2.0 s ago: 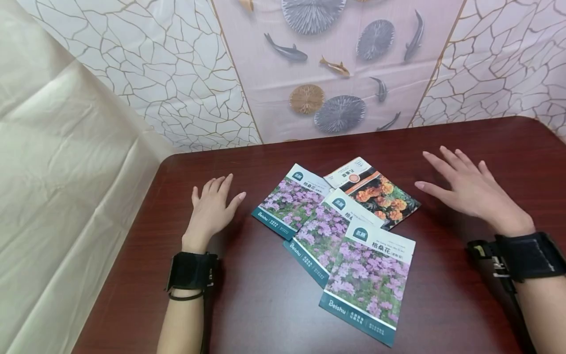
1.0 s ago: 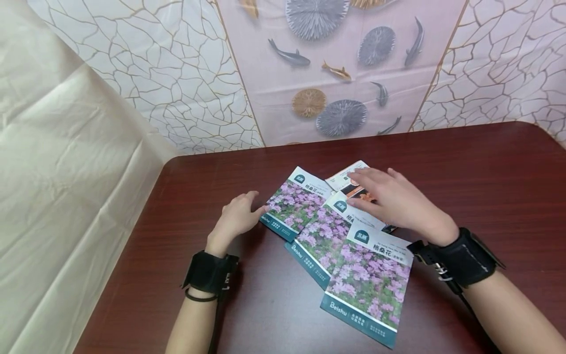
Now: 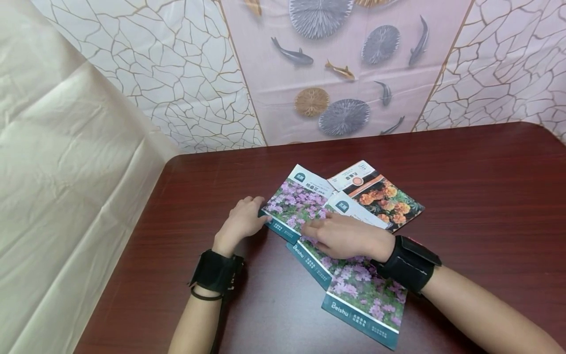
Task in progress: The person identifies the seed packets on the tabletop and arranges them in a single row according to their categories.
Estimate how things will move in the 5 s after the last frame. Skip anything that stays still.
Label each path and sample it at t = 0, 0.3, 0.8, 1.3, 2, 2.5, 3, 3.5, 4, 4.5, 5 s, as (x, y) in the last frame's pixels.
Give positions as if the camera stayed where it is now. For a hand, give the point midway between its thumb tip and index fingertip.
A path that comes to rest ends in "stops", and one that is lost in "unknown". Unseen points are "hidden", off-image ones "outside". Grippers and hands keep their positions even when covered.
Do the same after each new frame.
purple flower seed packet: (297, 203) (297, 202) (295, 201) (293, 199) (263, 196) (235, 199) (229, 206) (223, 213) (218, 215) (214, 215) (213, 215)
left hand: (273, 207) (274, 207) (269, 206) (269, 205) (244, 202) (215, 209) (209, 225) (204, 232) (200, 234) (196, 236) (193, 235)
right hand: (312, 236) (314, 236) (315, 236) (316, 235) (308, 235) (289, 239) (262, 244) (251, 251) (246, 252) stops

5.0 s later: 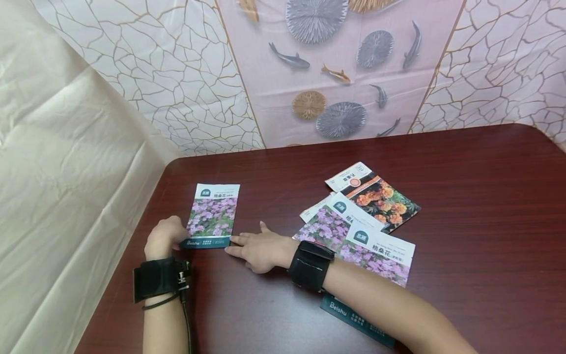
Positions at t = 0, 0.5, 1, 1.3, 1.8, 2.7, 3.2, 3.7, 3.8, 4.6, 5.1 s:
purple flower seed packet: (371, 275) (371, 275) (371, 275) (371, 275) (371, 275) (371, 275) (371, 275) (369, 281) (369, 280) (369, 276) (363, 262)
left hand: (192, 237) (195, 217) (224, 204) (243, 204) (271, 210) (309, 238) (326, 255) (328, 256) (327, 256) (326, 249) (331, 245)
right hand: (242, 256) (257, 242) (293, 214) (321, 207) (358, 223) (383, 243) (388, 243) (392, 239) (394, 238) (394, 230) (393, 224)

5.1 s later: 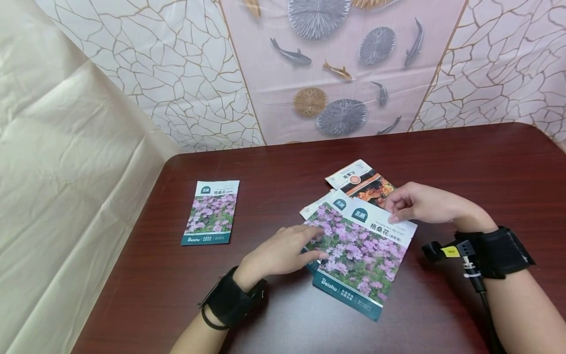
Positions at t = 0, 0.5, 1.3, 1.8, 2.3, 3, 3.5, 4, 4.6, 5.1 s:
purple flower seed packet: (365, 257) (358, 245) (346, 223) (326, 198) (316, 187) (291, 179) (277, 186) (273, 198) (268, 208) (266, 208)
left hand: (330, 242) (330, 245) (318, 233) (302, 215) (295, 207) (272, 199) (259, 199) (255, 208) (253, 216) (250, 220)
right hand: (393, 221) (391, 211) (384, 180) (371, 185) (350, 205) (327, 207) (312, 208) (304, 208) (297, 225) (293, 229)

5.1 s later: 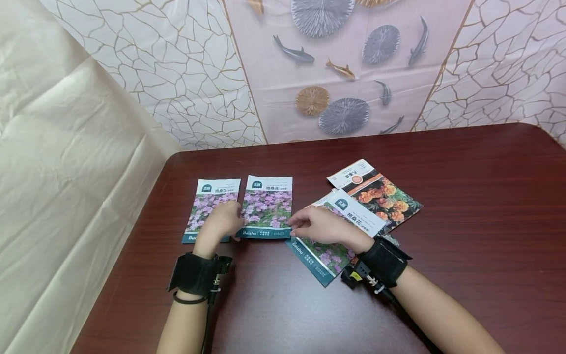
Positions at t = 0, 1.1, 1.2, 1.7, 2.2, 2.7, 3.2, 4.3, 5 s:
left hand: (251, 219) (259, 210) (267, 213) unknown
right hand: (295, 229) (294, 227) (295, 227) (295, 225) (296, 225) (301, 218) (315, 207) (341, 193) (354, 194)

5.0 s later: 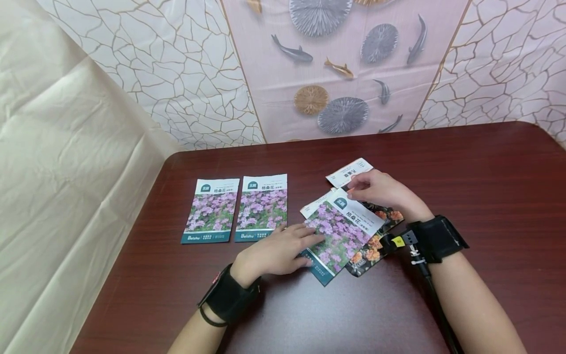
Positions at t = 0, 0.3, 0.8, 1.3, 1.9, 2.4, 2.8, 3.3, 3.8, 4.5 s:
purple flower seed packet: (335, 236) (335, 236) (335, 236) (335, 236) (335, 234) (335, 230) (336, 223) (333, 214) (323, 195) (305, 178)
right hand: (353, 193) (354, 197) (363, 207) (363, 204) (362, 202) (362, 196) (365, 190) (363, 182) (363, 157) (335, 188)

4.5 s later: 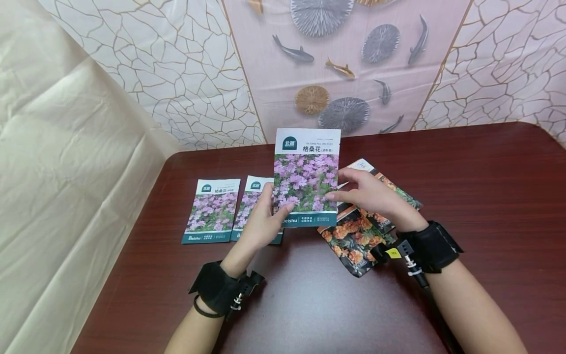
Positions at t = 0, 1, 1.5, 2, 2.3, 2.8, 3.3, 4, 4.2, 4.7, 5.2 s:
purple flower seed packet: (306, 179) (305, 185) (315, 187) (315, 194) (315, 195) (315, 196) (313, 194) (315, 198) (316, 199) (318, 205) (318, 211)
orange marigold seed packet: (376, 192) (376, 192) (376, 192) (376, 192) (376, 192) (376, 192) (376, 192) (377, 190) (385, 187) (408, 181) (419, 181)
orange marigold seed packet: (354, 236) (354, 236) (354, 236) (354, 236) (354, 236) (354, 236) (354, 236) (357, 233) (364, 228) (383, 223) (388, 221)
left hand: (295, 194) (287, 193) (292, 213) (296, 219) (299, 216) (321, 223) (321, 220) (322, 221) (323, 221) (324, 227) (323, 237)
right hand: (336, 188) (339, 195) (347, 195) (348, 199) (346, 200) (339, 202) (332, 197) (345, 219) (346, 215) (363, 203) (369, 199)

